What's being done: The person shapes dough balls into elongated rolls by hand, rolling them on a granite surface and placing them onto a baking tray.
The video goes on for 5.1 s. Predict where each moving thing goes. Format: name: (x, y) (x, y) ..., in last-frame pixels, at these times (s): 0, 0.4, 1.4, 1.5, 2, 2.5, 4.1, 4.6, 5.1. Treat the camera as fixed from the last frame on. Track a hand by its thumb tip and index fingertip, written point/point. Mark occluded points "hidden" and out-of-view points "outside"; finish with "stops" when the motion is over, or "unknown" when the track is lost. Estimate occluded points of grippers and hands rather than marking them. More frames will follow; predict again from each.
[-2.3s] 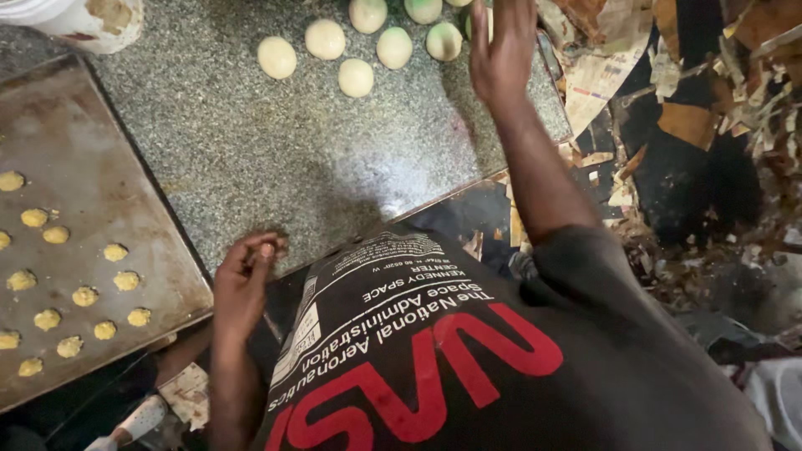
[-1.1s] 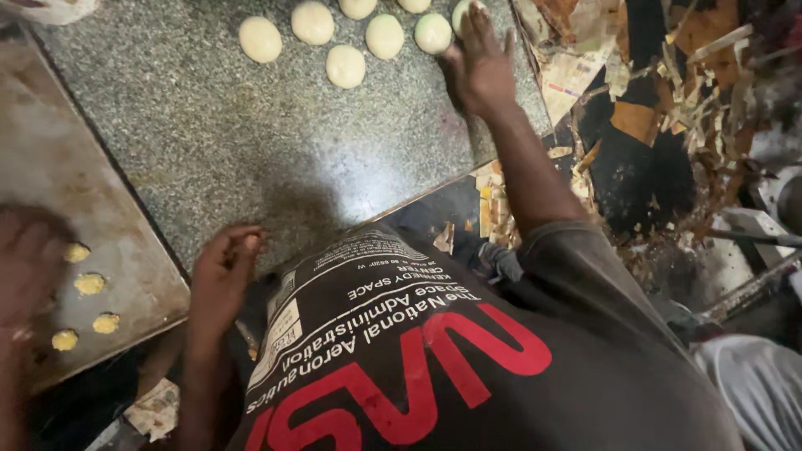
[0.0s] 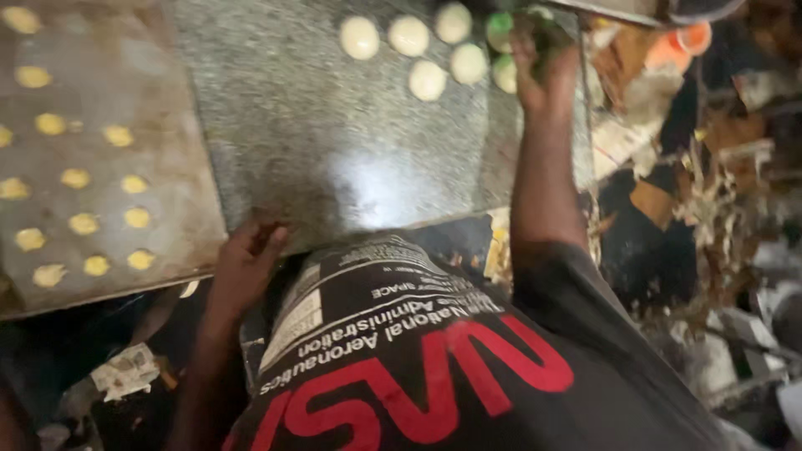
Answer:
left hand: (281, 234)/(283, 224) (288, 225)/(286, 216) (283, 180)/(285, 184) (297, 174)/(301, 176) (237, 211)/(246, 211) (311, 166)/(324, 147) unknown
right hand: (558, 12)/(524, 4) (374, 33)/outside (355, 186)/(349, 127) (306, 172)/(295, 115) (404, 109)/(407, 119) (350, 156)/(352, 174) (299, 120)/(304, 94) (295, 113)/(299, 89) (294, 119)/(300, 97)

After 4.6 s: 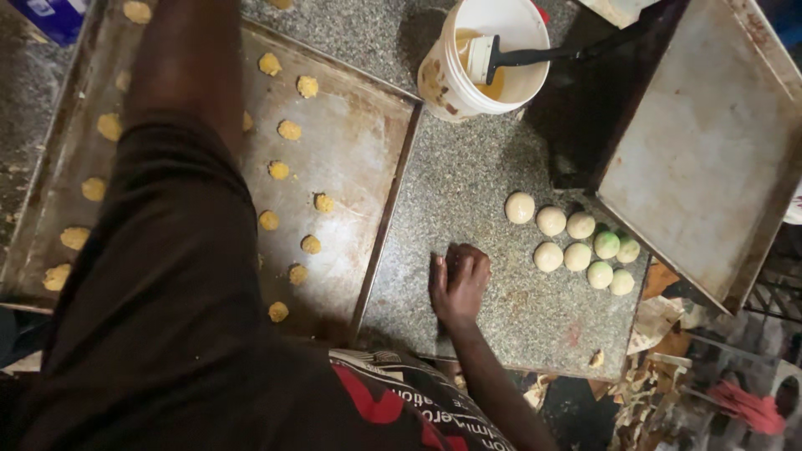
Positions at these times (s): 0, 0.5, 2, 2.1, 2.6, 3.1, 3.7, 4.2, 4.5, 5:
pale dough piece: (627, 249) (627, 249) (627, 249) (627, 249) (627, 249) hidden hidden hidden hidden (582, 292)
right hand: (438, 258)/(454, 246) (438, 265)/(454, 254) (515, 310)/(506, 290) (514, 306)/(515, 284) (463, 310)/(496, 281) (597, 275)/(592, 276) (577, 261)/(587, 261) unknown

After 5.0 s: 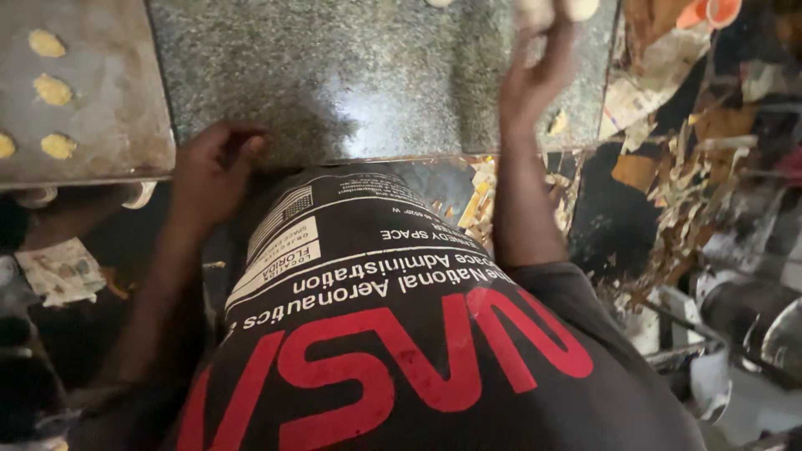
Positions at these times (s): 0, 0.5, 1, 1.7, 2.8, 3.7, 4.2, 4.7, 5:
pale dough piece: (535, 14) (454, 20) (408, 22) (339, 77) (335, 114) (312, 54) (314, 66) (310, 76) (303, 72)
left hand: (259, 145)/(257, 133) (263, 134)/(264, 126) (242, 134)/(245, 126) (241, 131)/(246, 127) (317, 122)/(320, 114) (329, 130)/(308, 60) (267, 98)/(250, 40) (319, 125)/(297, 56) (314, 118)/(294, 58)
right hand: (521, 27)/(543, 1) (462, 30)/(464, 2) (394, 51)/(404, 9) (354, 48)/(354, 25) (349, 119)/(352, 95) (307, 132)/(317, 59) (290, 147)/(299, 56) (304, 130)/(313, 47) (303, 122)/(315, 42)

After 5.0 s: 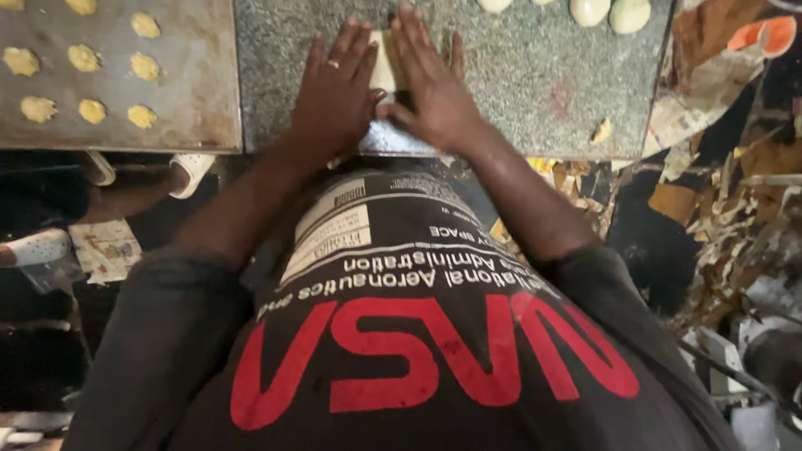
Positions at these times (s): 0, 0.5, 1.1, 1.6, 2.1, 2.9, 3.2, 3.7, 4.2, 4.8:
left hand: (387, 105)/(378, 47) (385, 128)/(380, 70) (383, 115)/(372, 65) (390, 116)/(380, 47) (376, 134)/(369, 74) (364, 63)/(366, 39) (357, 27)/(361, 22) (387, 97)/(377, 55) (381, 84)/(375, 57) (382, 87)/(375, 53)
right hand: (378, 107)/(398, 34) (375, 139)/(391, 61) (383, 134)/(395, 58) (372, 123)/(387, 45) (377, 150)/(387, 68) (401, 62)/(382, 42) (401, 29)/(392, 23) (401, 81)/(390, 56) (391, 64)/(385, 51) (389, 63)/(384, 52)

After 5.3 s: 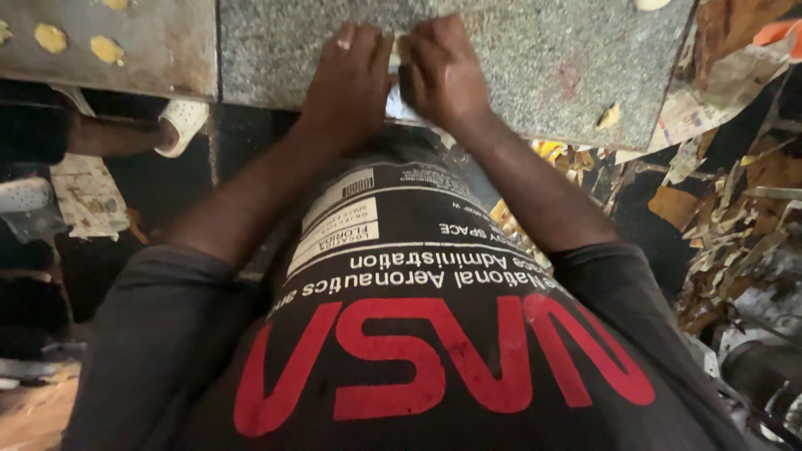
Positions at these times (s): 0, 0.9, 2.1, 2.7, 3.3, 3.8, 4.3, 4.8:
pale dough piece: (396, 50) (392, 39) (385, 3) (388, 59) outside outside (390, 4) (395, 49)
left hand: (396, 85)/(389, 43) (396, 105)/(388, 64) (403, 32)/outside (379, 129)/(366, 38) (403, 24)/outside (415, 29)/outside (404, 15)/outside (350, 86)/(329, 25)
right hand: (411, 59)/(404, 45) (407, 78)/(399, 57) (375, 9)/outside (402, 95)/(421, 32) (389, 18)/outside (393, 18)/outside (400, 0)/outside (458, 80)/(476, 31)

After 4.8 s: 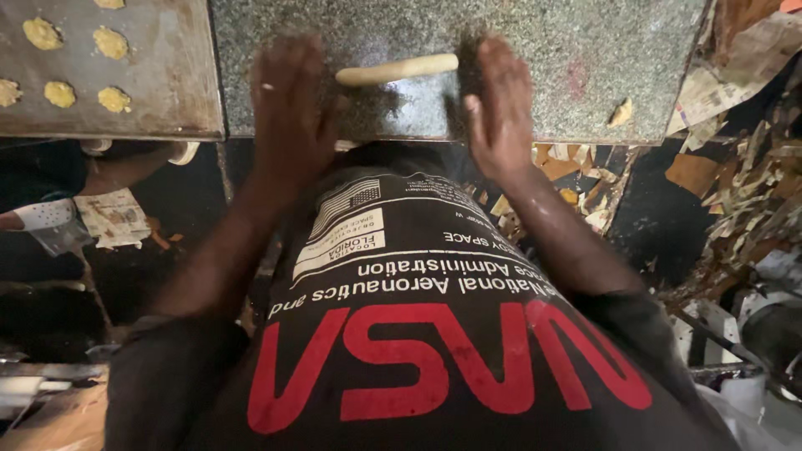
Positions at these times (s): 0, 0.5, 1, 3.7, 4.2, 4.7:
pale dough piece: (397, 70) (394, 18) (402, 6) hidden outside hidden
left hand: (357, 110)/(332, 54) (408, 56)/outside (419, 51)/outside unknown
right hand: (462, 94)/(476, 45) (391, 41)/outside (396, 31)/outside unknown

